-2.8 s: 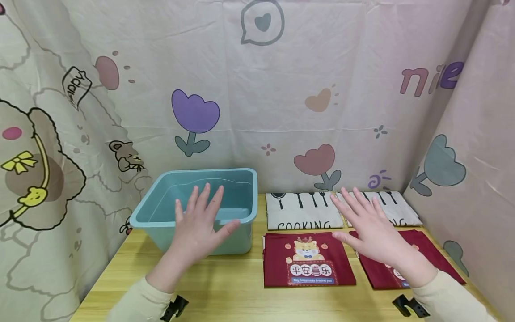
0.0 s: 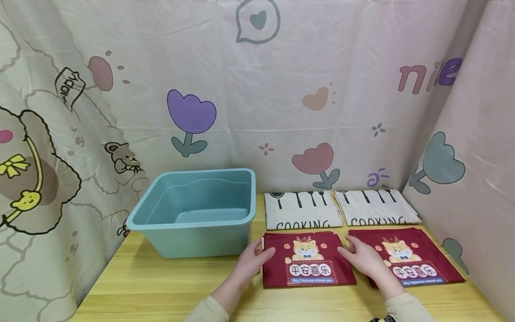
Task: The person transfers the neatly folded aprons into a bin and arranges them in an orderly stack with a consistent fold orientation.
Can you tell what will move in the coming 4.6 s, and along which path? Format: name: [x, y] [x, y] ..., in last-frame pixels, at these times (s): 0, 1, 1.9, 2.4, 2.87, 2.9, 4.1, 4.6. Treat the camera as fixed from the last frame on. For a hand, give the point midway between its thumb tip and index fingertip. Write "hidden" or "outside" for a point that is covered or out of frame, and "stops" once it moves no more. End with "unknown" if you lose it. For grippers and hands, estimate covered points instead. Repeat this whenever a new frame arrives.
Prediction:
folded red apron with cartoon print: [307, 259] [307, 259] [310, 255] [317, 245] [323, 238] [323, 238] [295, 206] [272, 200]
left hand: [262, 245] [259, 248] [262, 249] [267, 241] [271, 231] [271, 230] [239, 197] [215, 191]
right hand: [340, 244] [339, 250] [342, 246] [351, 239] [359, 233] [359, 233] [336, 200] [315, 194]

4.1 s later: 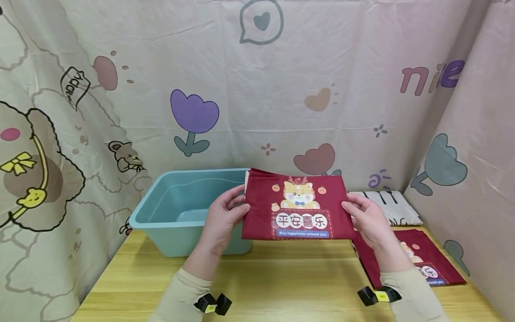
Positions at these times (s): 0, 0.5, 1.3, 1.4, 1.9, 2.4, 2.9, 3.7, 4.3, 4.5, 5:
folded red apron with cartoon print: [297, 206] [273, 200] [247, 194] [243, 193] [229, 189] [216, 187] [209, 189] [228, 216] stops
left hand: [242, 196] [218, 191] [189, 186] [186, 185] [173, 182] [162, 181] [155, 183] unknown
right hand: [338, 200] [317, 194] [284, 187] [280, 186] [262, 181] [247, 179] [237, 180] [241, 175] [259, 187] [263, 190] [277, 199]

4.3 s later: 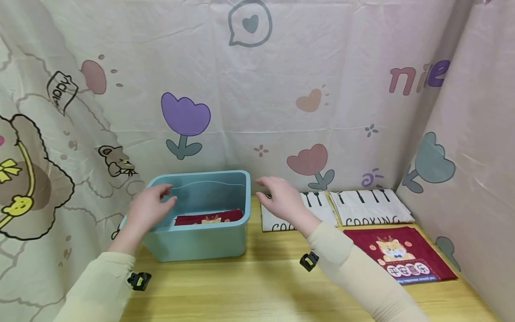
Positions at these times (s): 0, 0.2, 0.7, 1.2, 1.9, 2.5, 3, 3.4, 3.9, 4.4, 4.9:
folded red apron with cartoon print: [398, 256] [398, 256] [398, 256] [398, 256] [398, 256] [398, 256] [397, 257] [397, 256] [387, 259] [373, 259] [354, 258]
left hand: [166, 193] [173, 196] [188, 204] [197, 212] [221, 218] [240, 227] [262, 232] [279, 240] [283, 242] [286, 245] [289, 248]
right hand: [251, 188] [256, 191] [269, 201] [291, 210] [330, 221] [362, 240] [367, 253] [365, 252] [356, 254] [341, 255] [323, 256]

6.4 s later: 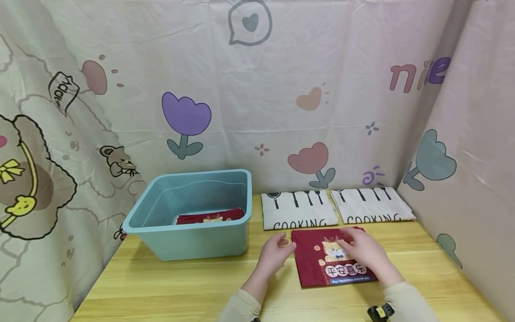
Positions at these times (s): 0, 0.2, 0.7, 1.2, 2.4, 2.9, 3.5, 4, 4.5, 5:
folded red apron with cartoon print: [339, 257] [339, 257] [339, 257] [340, 256] [340, 257] [341, 256] [337, 250] [335, 241] [334, 231] [330, 222]
left hand: [287, 241] [287, 239] [288, 241] [291, 245] [293, 246] [297, 250] [292, 243] [287, 232] [284, 219] [279, 209]
right hand: [336, 238] [345, 237] [361, 237] [366, 241] [372, 246] [372, 243] [369, 236] [368, 228] [368, 218] [365, 209]

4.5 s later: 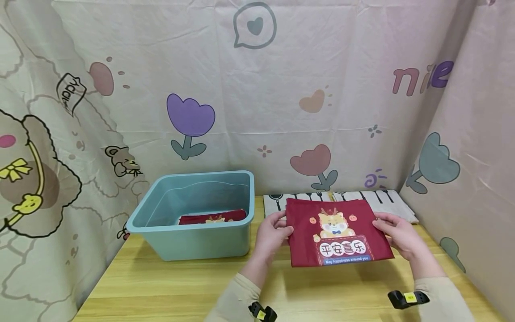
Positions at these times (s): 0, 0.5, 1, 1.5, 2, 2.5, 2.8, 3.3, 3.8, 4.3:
folded red apron with cartoon print: [336, 233] [333, 224] [318, 215] [300, 208] [281, 206] [263, 206] [251, 203] [235, 200] [220, 196] [210, 193]
left hand: [286, 220] [282, 210] [266, 201] [245, 196] [226, 194] [208, 194] [196, 191] [180, 188] [166, 186] [156, 183]
right hand: [370, 220] [367, 211] [355, 202] [339, 196] [322, 194] [303, 195] [291, 194] [274, 190] [259, 184] [246, 181]

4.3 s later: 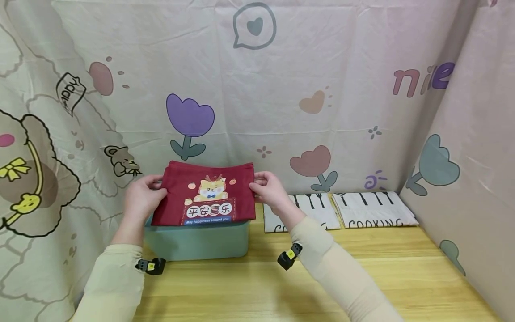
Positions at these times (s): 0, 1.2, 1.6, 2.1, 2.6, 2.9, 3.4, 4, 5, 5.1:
folded red apron with cartoon print: [207, 194] [198, 198] [211, 219] stops
folded white COOKING apron: [305, 210] [305, 210] [305, 210] [305, 210] [305, 210] [305, 210] [305, 210] [301, 213] [300, 220] [301, 221]
left hand: [155, 184] [146, 183] [151, 189] [168, 195] [178, 199] [187, 204] [199, 210] [212, 216] [250, 219] [253, 219]
right hand: [245, 182] [235, 179] [246, 178] [262, 189] [275, 199] [282, 206] [286, 215] [292, 225] [292, 235] [291, 236]

